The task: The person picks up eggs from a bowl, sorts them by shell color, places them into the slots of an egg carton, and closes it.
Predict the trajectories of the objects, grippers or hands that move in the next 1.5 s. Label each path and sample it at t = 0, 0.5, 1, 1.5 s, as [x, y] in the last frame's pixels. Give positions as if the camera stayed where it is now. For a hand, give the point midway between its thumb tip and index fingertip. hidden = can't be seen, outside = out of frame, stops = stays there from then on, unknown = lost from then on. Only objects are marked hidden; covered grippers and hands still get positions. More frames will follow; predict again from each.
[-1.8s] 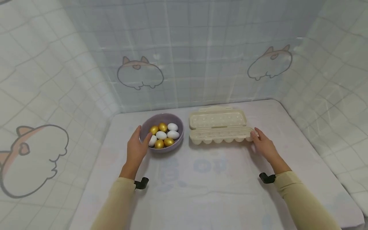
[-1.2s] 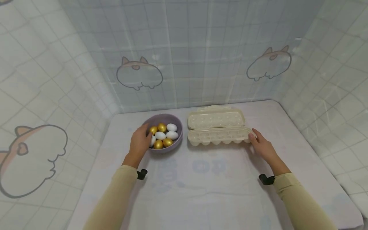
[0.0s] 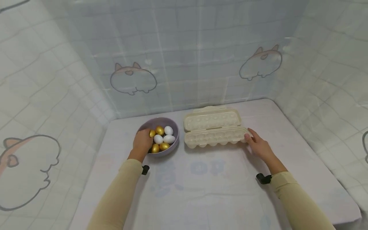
golden egg: [152, 134] [152, 133] [149, 128] [153, 120]
left hand: [145, 136] [145, 136] [143, 131] [147, 124]

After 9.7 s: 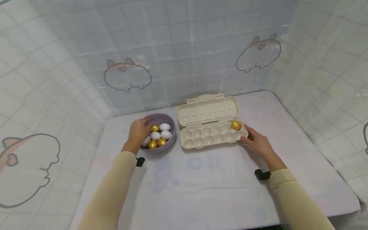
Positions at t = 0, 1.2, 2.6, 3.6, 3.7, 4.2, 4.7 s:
golden egg: [154, 128] [154, 131] [173, 112] [204, 117] [206, 117] [216, 121] [221, 125]
left hand: [146, 122] [148, 133] [168, 114] [198, 120] [200, 121] [209, 125] [214, 129]

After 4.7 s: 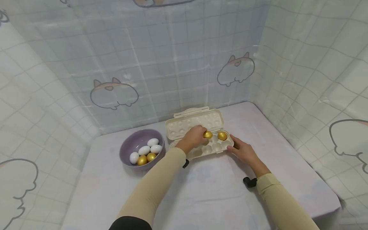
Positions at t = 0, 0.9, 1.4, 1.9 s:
left hand: [201, 140] [208, 140] [209, 138] [198, 131]

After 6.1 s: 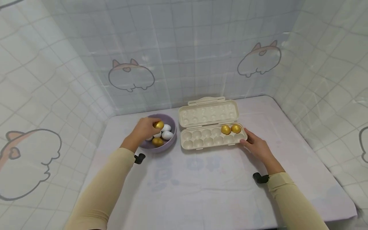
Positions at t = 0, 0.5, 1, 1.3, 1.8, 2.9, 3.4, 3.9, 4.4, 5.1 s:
golden egg: [159, 125] [172, 119] [189, 120] [198, 122] [206, 125] [217, 132] stops
left hand: [154, 126] [168, 120] [185, 121] [193, 124] [202, 126] [210, 134] [212, 131] [193, 121] [159, 128] [152, 143]

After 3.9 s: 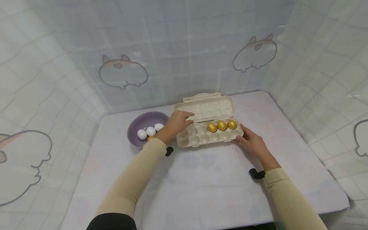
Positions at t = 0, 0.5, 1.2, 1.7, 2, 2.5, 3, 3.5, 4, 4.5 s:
golden egg: [150, 139] [150, 139] [154, 140] [158, 138] [158, 137] [155, 132] [158, 124] [168, 120] [178, 118] [187, 118]
left hand: [189, 119] [154, 126] [147, 142] [151, 142] [152, 141] [147, 135] [152, 128] [163, 123] [172, 123] [179, 122]

